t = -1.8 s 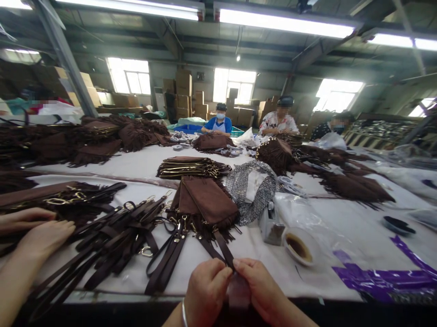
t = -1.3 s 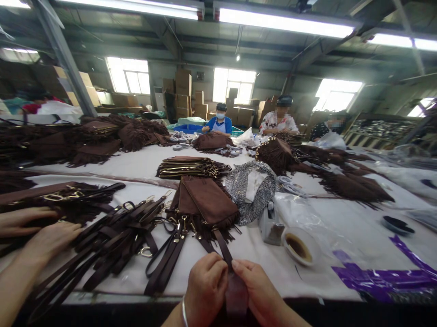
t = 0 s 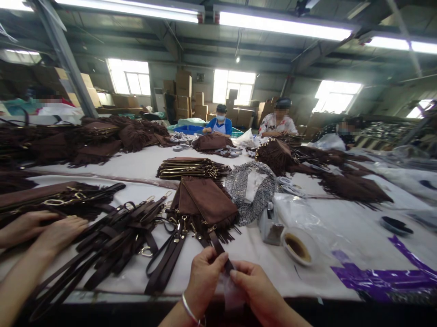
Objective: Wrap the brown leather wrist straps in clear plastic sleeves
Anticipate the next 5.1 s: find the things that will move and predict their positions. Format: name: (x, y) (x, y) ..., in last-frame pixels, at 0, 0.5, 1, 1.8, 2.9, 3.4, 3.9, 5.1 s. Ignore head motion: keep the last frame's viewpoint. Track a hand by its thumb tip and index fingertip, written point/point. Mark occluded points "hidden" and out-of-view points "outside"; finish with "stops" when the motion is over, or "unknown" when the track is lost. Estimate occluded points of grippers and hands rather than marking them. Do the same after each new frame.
brown fringed leather pouch: (211, 201) (211, 201) (211, 201) (211, 201) (211, 201) (211, 201) (210, 201) (216, 212)
brown leather wrist strap: (221, 252) (219, 253) (218, 253) (216, 251) (219, 259) (224, 260) (235, 272) (244, 284)
long clear plastic sleeve: (232, 292) (228, 287) (227, 288) (231, 285) (241, 297) (241, 301) (242, 296) (244, 285)
left hand: (228, 254)/(224, 263) (224, 251)/(219, 263) (223, 252)/(216, 265) (224, 255)/(221, 264) (229, 267)/(227, 270) (227, 259)/(226, 265) (229, 234)/(227, 236) (232, 240)/(232, 248)
right hand: (228, 276)/(222, 269) (228, 277)/(229, 256) (229, 272)/(229, 270) (223, 256)/(227, 261) (237, 298)/(229, 270) (228, 283)/(234, 290) (235, 276)/(238, 288) (235, 247)/(236, 266)

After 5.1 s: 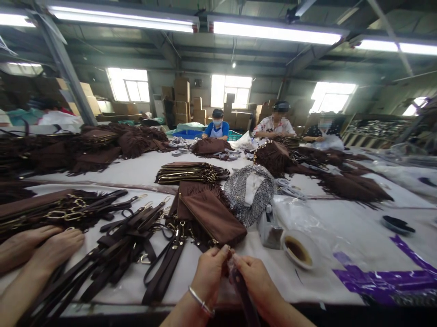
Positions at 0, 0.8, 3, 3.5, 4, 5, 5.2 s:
brown fringed leather pouch: (213, 217) (212, 221) (212, 208) (212, 208) (213, 208) stops
brown leather wrist strap: (243, 291) (238, 288) (197, 294) (198, 295) (203, 292) (202, 297) (199, 297)
long clear plastic sleeve: (243, 292) (237, 285) (198, 288) (200, 289) (208, 267) (208, 269) (207, 271)
left hand: (231, 245)/(230, 254) (224, 261)/(225, 269) (201, 266)/(207, 273) (214, 248)/(218, 257) (214, 255)/(213, 269) (212, 263)/(211, 273) (208, 260)/(211, 271)

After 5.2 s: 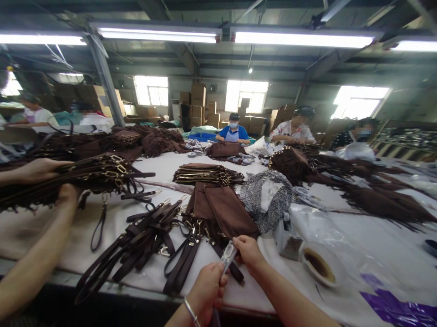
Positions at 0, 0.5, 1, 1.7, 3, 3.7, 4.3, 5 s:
brown leather wrist strap: (217, 293) (216, 293) (217, 288) (220, 306) (219, 279) (219, 283) (216, 290) (217, 268)
long clear plastic sleeve: (223, 270) (224, 270) (223, 265) (219, 285) (224, 259) (224, 259) (220, 270) (224, 252)
left hand: (226, 259)/(228, 270) (226, 260)/(227, 271) (227, 261)/(226, 273) (223, 251)/(226, 255) (228, 261)/(226, 273) (229, 258)/(227, 272) (221, 259)/(221, 261) (226, 257)/(222, 274)
right hand: (234, 238)/(234, 246) (236, 260)/(225, 252) (230, 258)/(229, 262) (237, 278)/(236, 291) (231, 242)/(234, 243) (235, 234)/(236, 242) (231, 245)/(228, 243) (295, 221)/(293, 226)

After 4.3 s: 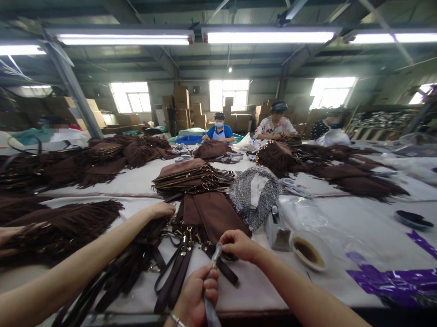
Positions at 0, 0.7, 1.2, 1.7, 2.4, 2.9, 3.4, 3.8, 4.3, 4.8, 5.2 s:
brown leather wrist strap: (210, 300) (208, 276) hidden hidden (207, 300) (206, 305) (205, 304) (209, 306) (208, 323) (212, 320) (218, 310)
long clear plastic sleeve: (212, 277) (215, 258) hidden hidden (210, 272) (208, 275) (208, 274) (212, 274) (212, 291) (212, 296) (218, 281)
left hand: (213, 266)/(212, 268) (217, 263)/(215, 281) unknown
right hand: (222, 249)/(219, 247) (280, 215)/(279, 219) (285, 222)/(286, 227) (288, 241)/(287, 246) (214, 266)/(215, 273) (213, 272)/(215, 273) (216, 271)/(214, 275) (225, 277)/(219, 273) (224, 275)/(221, 274) (221, 279)/(218, 279) (217, 279)/(223, 286)

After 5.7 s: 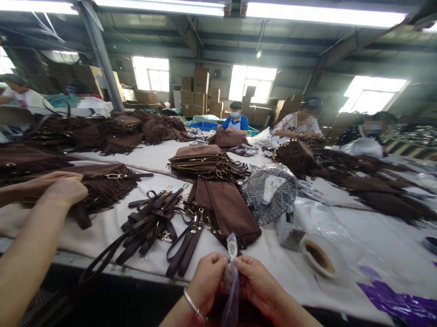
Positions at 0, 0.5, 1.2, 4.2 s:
brown fringed leather pouch: (231, 210) (231, 210) (231, 210) (245, 209)
brown leather wrist strap: (231, 294) (234, 296) (233, 294) (261, 273)
long clear plastic sleeve: (232, 277) (233, 277) (234, 276) (258, 260)
left hand: (232, 256)/(228, 265) (228, 261)/(229, 270) (229, 259)/(231, 266) (252, 246)/(244, 259)
right hand: (234, 260)/(234, 266) (230, 264)/(235, 268) (234, 265)/(233, 268) (296, 257)/(293, 267)

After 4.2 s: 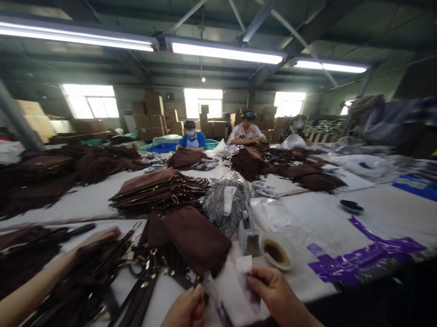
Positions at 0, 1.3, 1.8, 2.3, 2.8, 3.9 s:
brown fringed leather pouch: (197, 239) (188, 250) stops
brown leather wrist strap: (222, 312) outside outside hidden hidden hidden
long clear plastic sleeve: (215, 298) (203, 305) (203, 305) (203, 305) (203, 305) (199, 299)
small clear plastic wrap piece: (247, 277) outside outside outside outside (183, 313)
left hand: (204, 284)/(202, 303) (196, 311)/(191, 323) (195, 309)/(191, 320) (190, 304)/(191, 320) (184, 323)/outside (195, 287)/(192, 301)
right hand: (245, 277)/(247, 289) outside outside (193, 322)/outside (187, 326)/outside (200, 306)/(200, 299)

